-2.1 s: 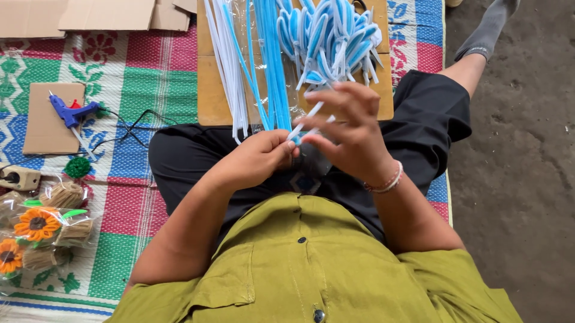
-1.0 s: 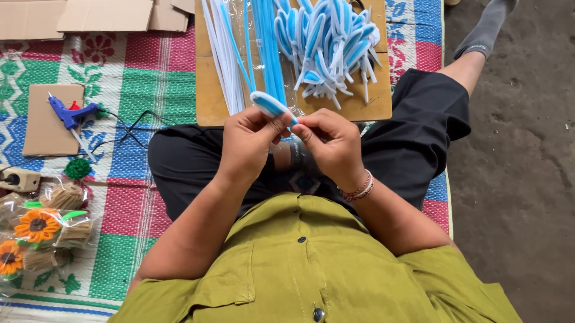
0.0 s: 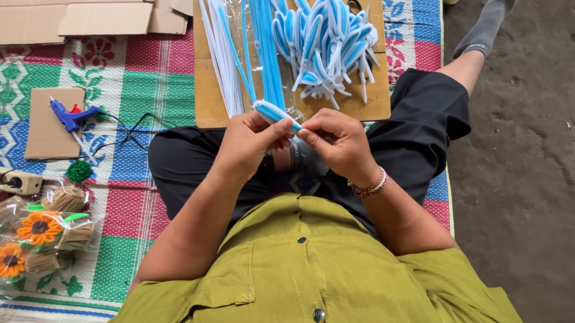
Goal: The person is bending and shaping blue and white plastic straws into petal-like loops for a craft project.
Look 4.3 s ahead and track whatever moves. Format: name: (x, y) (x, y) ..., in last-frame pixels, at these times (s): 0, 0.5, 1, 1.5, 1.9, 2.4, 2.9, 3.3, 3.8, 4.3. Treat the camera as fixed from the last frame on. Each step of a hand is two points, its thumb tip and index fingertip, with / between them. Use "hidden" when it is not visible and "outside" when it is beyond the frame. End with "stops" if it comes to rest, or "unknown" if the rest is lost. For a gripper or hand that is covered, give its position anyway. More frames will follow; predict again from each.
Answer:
blue and white pipe-cleaner petal: (275, 115) (299, 145) (298, 138) (307, 160) (290, 127) (299, 149) (302, 139) (300, 137) (301, 135) (312, 135)
left hand: (287, 122)/(285, 130) (294, 149)/(301, 159) (294, 144)/(301, 147) (291, 165)/(299, 173) (287, 124)/(290, 131) (290, 149)/(283, 157) (292, 142)/(293, 149) (286, 137)/(293, 144) (289, 140)/(293, 146) (298, 135)/(305, 139)
right hand: (299, 131)/(297, 135) (304, 141)/(316, 144) (305, 127)/(305, 133) (305, 150)/(307, 152) (292, 139)/(294, 138) (302, 147)/(303, 148) (316, 127)/(304, 120) (313, 133)/(307, 140) (310, 131)/(308, 110) (325, 131)/(322, 140)

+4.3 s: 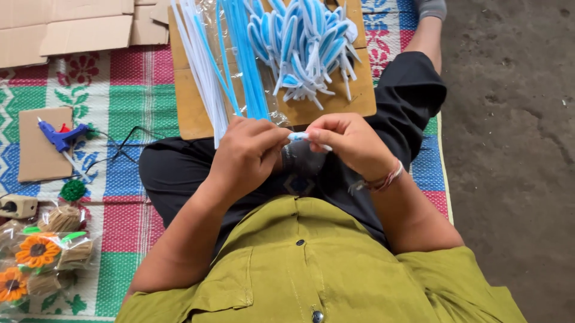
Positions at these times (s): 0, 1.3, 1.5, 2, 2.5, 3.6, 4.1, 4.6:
blue and white pipe-cleaner petal: (297, 136) (284, 121) (284, 122) (284, 122) (288, 128) (288, 130) (283, 137) (279, 142)
left hand: (283, 137)/(290, 140) (283, 124)/(286, 127) (283, 128)/(289, 127) (279, 124)/(282, 130) (286, 132)/(288, 135) (286, 127)/(286, 127) (277, 124)/(280, 130) (269, 129)/(273, 114)
right hand: (311, 131)/(309, 140) (294, 133)/(294, 131) (296, 131)/(294, 131) (296, 125)/(293, 129) (290, 136)/(289, 138) (291, 140)/(289, 139) (291, 152)/(292, 155) (293, 154)/(293, 157)

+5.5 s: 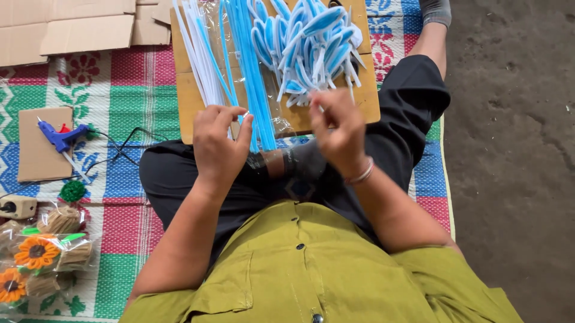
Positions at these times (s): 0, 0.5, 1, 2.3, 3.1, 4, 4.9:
blue pipe cleaner: hidden hidden (232, 90) (138, 85) (251, 118) (244, 102) (229, 93)
left hand: (251, 114)/(245, 112) (254, 125)/(249, 134) (235, 123)/(229, 108) (115, 97)/(133, 89) (237, 100)/(253, 113) (241, 106)/(247, 70) (191, 69)/(197, 76)
right hand: (312, 103)/(306, 95) (272, 175)/(266, 174) (275, 168)/(266, 167) (248, 106)/(222, 78) (254, 91)/(250, 80) (250, 95)/(248, 98) (243, 98)/(243, 116)

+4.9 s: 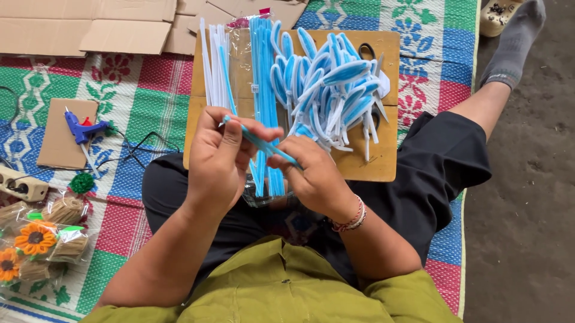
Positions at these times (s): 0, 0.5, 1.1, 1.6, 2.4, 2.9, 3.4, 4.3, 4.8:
blue pipe cleaner: (261, 144) (252, 144) (246, 142) (258, 139) (257, 140) (279, 143) (286, 132) (278, 134) (284, 132)
left hand: (225, 117)/(230, 122) (202, 99)/(219, 92) (200, 99)/(224, 83) (213, 81)/(207, 89) (211, 65)/(218, 75) (269, 107)/(288, 115) (283, 136)/(306, 123) (270, 122)/(282, 130) (288, 128)/(299, 141)
right hand: (274, 152)/(272, 167) (272, 159)/(265, 162) (270, 159)/(264, 171) (282, 160)/(280, 163) (274, 184)/(268, 165) (286, 146)/(281, 143) (281, 143)/(283, 145) (280, 152)/(282, 151) (287, 153)/(283, 143)

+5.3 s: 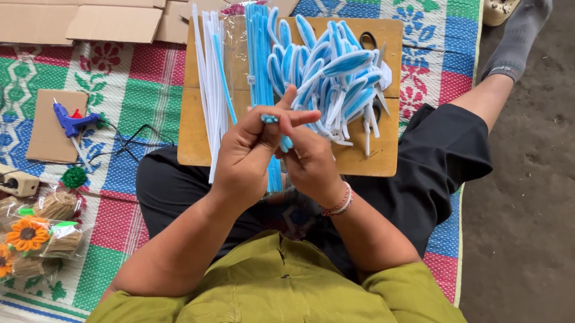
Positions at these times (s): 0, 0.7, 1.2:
blue pipe cleaner: (281, 135) (267, 134) (202, 108)
left hand: (279, 127)/(290, 136) (261, 119)/(266, 120) (215, 115)/(207, 120)
right hand: (287, 149)/(271, 122) (270, 156)/(270, 152) (268, 163)/(264, 158)

